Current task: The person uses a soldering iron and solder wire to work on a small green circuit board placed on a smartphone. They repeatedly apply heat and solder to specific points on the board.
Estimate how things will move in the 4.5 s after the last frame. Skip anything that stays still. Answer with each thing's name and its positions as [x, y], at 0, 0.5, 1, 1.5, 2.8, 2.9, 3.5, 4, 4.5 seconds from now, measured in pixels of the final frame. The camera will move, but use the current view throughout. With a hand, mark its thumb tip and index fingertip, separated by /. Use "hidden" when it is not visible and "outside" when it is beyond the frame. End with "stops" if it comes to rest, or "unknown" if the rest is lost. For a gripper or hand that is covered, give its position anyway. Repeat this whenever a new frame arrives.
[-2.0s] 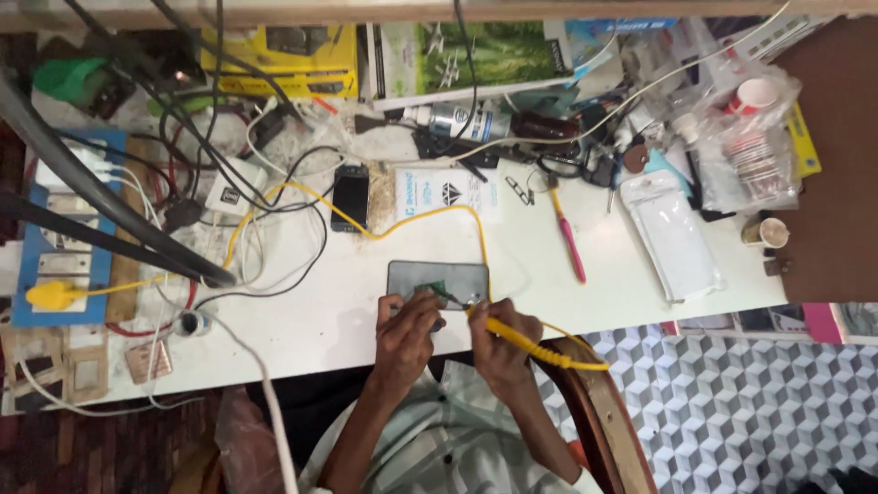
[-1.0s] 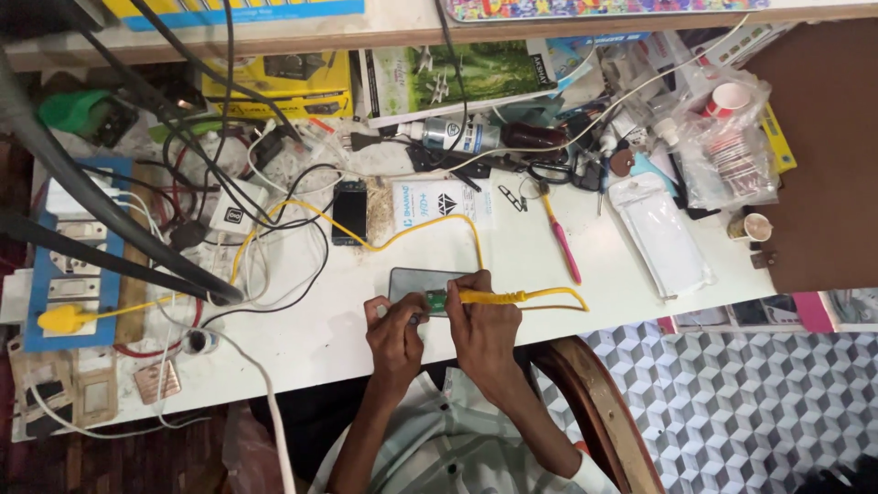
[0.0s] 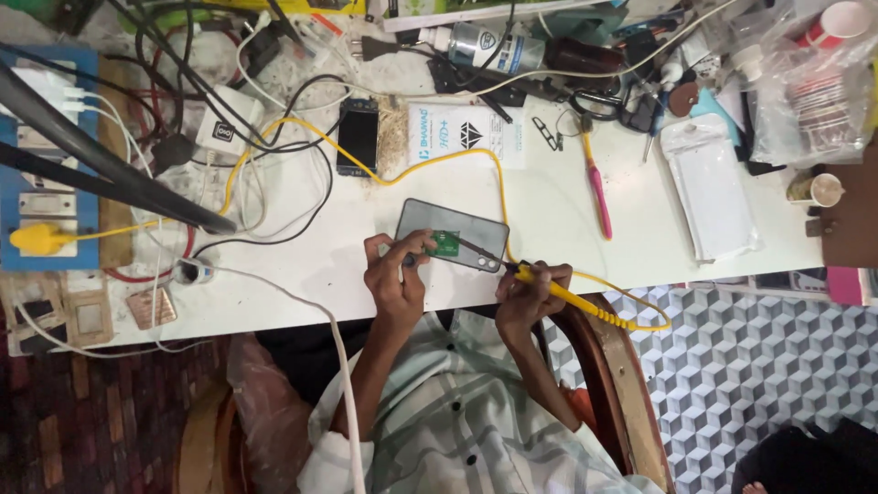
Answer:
yellow soldering iron: [551, 287] [546, 282] [550, 276] [565, 285] [558, 282] [560, 280] [563, 281] [570, 278] [578, 279]
small green circuit board: [443, 244] [444, 241] [452, 252] [446, 248] [459, 244] [463, 239] [468, 243] [462, 239] [457, 240]
thin dark precision tool: [410, 259] [411, 256] [431, 266] [416, 260] [418, 262] [423, 267] [414, 254] [412, 251] [404, 249]
left hand: [408, 251]/[418, 238] [409, 249]/[420, 238] [420, 259]/[436, 249] [414, 248]/[424, 240] [418, 254]/[424, 246] [421, 257]/[425, 246] [417, 249]/[423, 239] [414, 244]/[416, 235] [412, 239]/[413, 233]
right hand: [547, 271]/[540, 277] [539, 266]/[533, 274] [523, 252]/[523, 268] [567, 268]/[555, 271] [555, 266]/[548, 274] [554, 265]/[546, 273] [556, 264]/[546, 274] [562, 266]/[559, 261] [571, 262]/[563, 265]

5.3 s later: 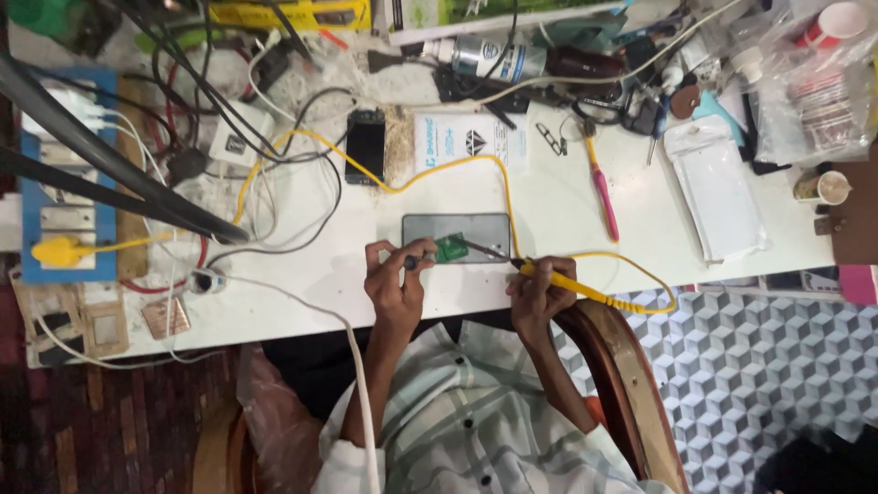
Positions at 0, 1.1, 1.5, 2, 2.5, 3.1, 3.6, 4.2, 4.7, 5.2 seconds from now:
yellow soldering iron: [557, 279] [549, 279] [539, 275] [530, 287] [530, 274] [517, 292] [520, 283] [569, 292] [588, 281] [563, 285]
small green circuit board: [450, 248] [446, 252] [450, 261] [454, 257] [448, 269] [445, 265] [451, 262] [455, 263] [450, 258] [453, 266]
thin dark precision tool: [412, 262] [414, 264] [417, 277] [424, 275] [411, 286] [396, 276] [405, 274] [399, 272] [395, 272] [404, 284]
left hand: [413, 252]/[418, 246] [416, 258]/[420, 250] [420, 266]/[432, 256] [420, 271]/[432, 263] [410, 274]/[418, 267] [402, 269]/[405, 256] [409, 270]/[417, 262] [404, 268]/[407, 256] [403, 269]/[405, 259] [405, 279]/[414, 258]
right hand: [547, 264]/[539, 267] [538, 264]/[533, 269] [519, 259]/[520, 250] [494, 270]/[496, 256] [502, 254]/[505, 265] [482, 270]/[486, 261] [479, 261]/[489, 267] [551, 268]/[545, 273] [584, 267]/[577, 266] [551, 266]/[542, 273]

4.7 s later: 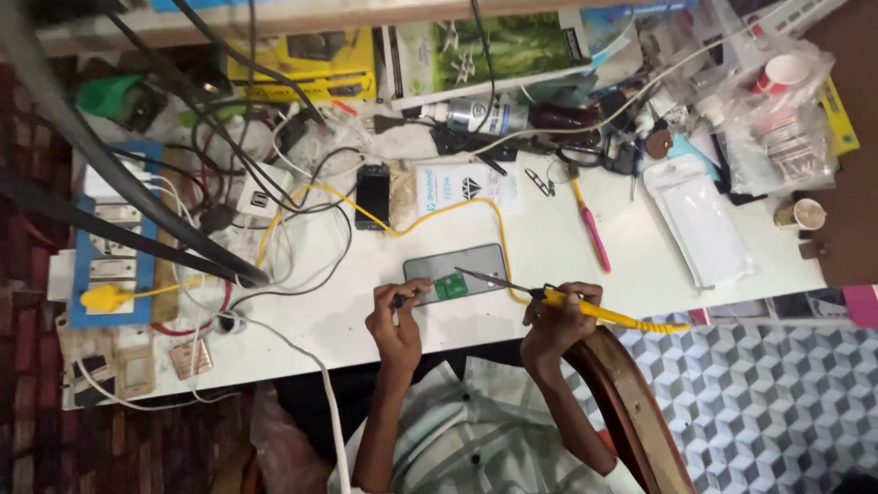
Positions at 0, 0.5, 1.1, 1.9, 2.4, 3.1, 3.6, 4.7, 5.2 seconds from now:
yellow soldering iron: [582, 306] [560, 312] [560, 313] [534, 305] [519, 286] [511, 305] [514, 282] [505, 272] [518, 271]
thin dark precision tool: [399, 301] [407, 311] [411, 311] [417, 309] [388, 279] hidden hidden hidden hidden
left hand: [406, 298]/[408, 287] [408, 306]/[415, 286] [410, 299]/[420, 284] [413, 296]/[421, 288] [386, 327]/[403, 309] [361, 355]/[364, 332] [362, 391]/[365, 370] [417, 429]/[420, 418] [441, 326]/[432, 306]
right hand: [576, 293]/[570, 292] [547, 294]/[539, 301] [549, 292]/[541, 301] [513, 282]/[518, 288] [489, 268]/[493, 275] [482, 289]/[481, 288] [482, 272]/[484, 270] [466, 270]/[466, 269] [480, 268]/[481, 273]

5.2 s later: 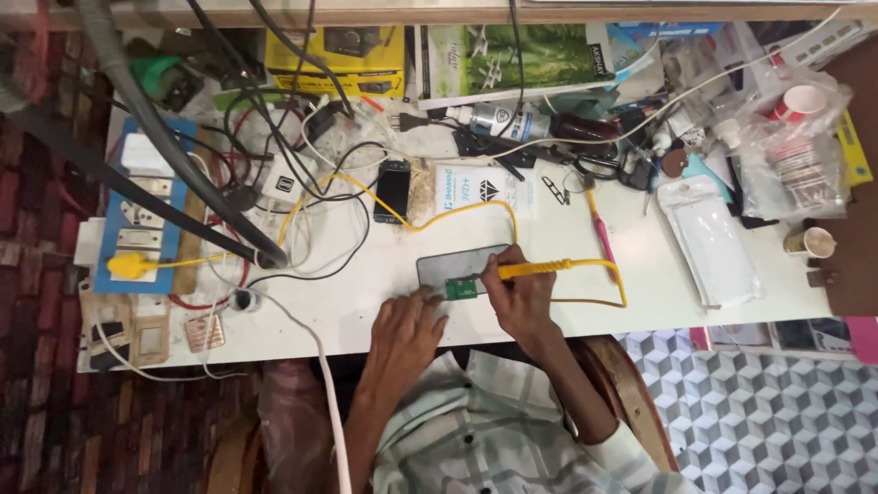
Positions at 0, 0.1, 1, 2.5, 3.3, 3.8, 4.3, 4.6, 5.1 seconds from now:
yellow soldering iron: [524, 269] [523, 273] [517, 296] [521, 302] [546, 312] [550, 315] [566, 319] [590, 314] [601, 306]
small green circuit board: [461, 288] [461, 288] [461, 288] [461, 288] [461, 288] [461, 288] [461, 288] [441, 274] [446, 280]
gray smartphone: [466, 272] [465, 271] [450, 258] stops
white-capped precision screwdriver: hidden hidden hidden [344, 328] [384, 278] [385, 279] [376, 283] [385, 276] [398, 266]
left hand: [444, 317]/[437, 297] [432, 306]/[425, 287] [274, 175]/[252, 137] [368, 324]/[359, 324] [382, 283]/[378, 265] [381, 277]/[381, 268] [379, 274]/[382, 271] [444, 309]/[442, 279] [441, 297]/[437, 269]
right hand: [487, 263]/[488, 268] [491, 269]/[490, 265] [478, 279]/[483, 278] [485, 277]/[480, 275] [532, 287]/[533, 297] [537, 297]/[531, 304] [557, 302]/[554, 304] [583, 300]/[576, 299] [595, 288]/[583, 293]

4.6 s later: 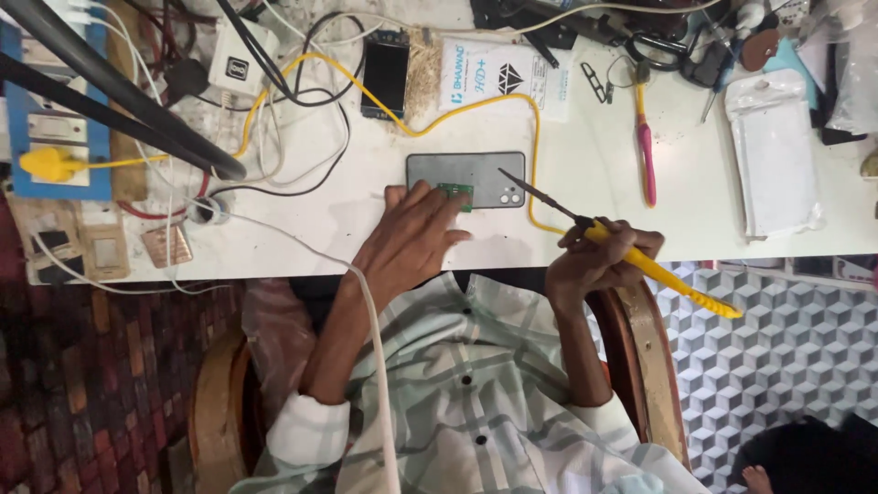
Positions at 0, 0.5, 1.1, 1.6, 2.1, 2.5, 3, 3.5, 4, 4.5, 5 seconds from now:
yellow soldering iron: [632, 255] [649, 248] [660, 251] [622, 237] [596, 226] [606, 230] [598, 226] [599, 220] [603, 223] [581, 217] [596, 218]
small green circuit board: [457, 196] [464, 203] [469, 186] stops
gray smartphone: [466, 180] [466, 180] [480, 198] [474, 190] stops
white-capped precision screwdriver: [389, 197] [405, 183] [436, 203] [398, 162] [410, 164] [405, 164] [406, 172] [413, 174] [399, 175] [411, 178] [390, 192]
left hand: [459, 240]/[458, 204] [455, 223]/[452, 190] [463, 225]/[448, 146] [404, 163]/[406, 129] [415, 164]/[422, 139] [410, 168]/[410, 131] [416, 172]/[416, 145] [419, 176]/[419, 148] [410, 179]/[406, 148] [420, 180]/[417, 153] [400, 190]/[391, 165]
right hand: [628, 240]/[617, 234] [648, 227]/[628, 230] [663, 228]/[639, 231] [616, 215]/[597, 214] [585, 199]/[575, 213] [604, 209]/[586, 214] [597, 200]/[580, 211] [596, 197]/[579, 204] [596, 198]/[581, 208] [567, 192]/[561, 198] [585, 198]/[574, 200]

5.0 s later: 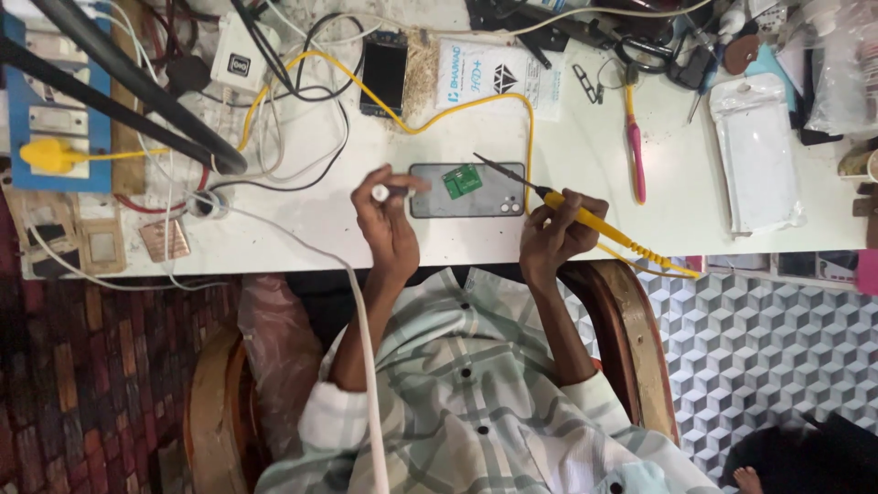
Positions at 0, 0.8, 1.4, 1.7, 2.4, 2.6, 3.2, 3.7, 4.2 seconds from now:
yellow soldering iron: [586, 217] [600, 226] [599, 224] [591, 222] [588, 224] [603, 223] [614, 226] stops
white-capped precision screwdriver: [388, 192] [456, 200] [398, 192] [389, 167] [411, 179] [404, 181] [413, 195] [405, 191] [405, 185]
left hand: [398, 190]/[389, 166] [450, 199]/[447, 171] [419, 194]/[423, 146] [394, 162]/[408, 138] [412, 179]/[431, 168] [411, 177]/[423, 174] [420, 196]/[437, 183] [405, 188]/[428, 178] [410, 182]/[424, 164]
right hand: [575, 197]/[565, 200] [599, 212]/[583, 203] [599, 207]/[579, 204] [586, 204]/[568, 206] [587, 202]/[572, 213] [601, 206]/[580, 210] [616, 209]/[593, 212] [612, 212]/[593, 213] [617, 216]/[593, 214]

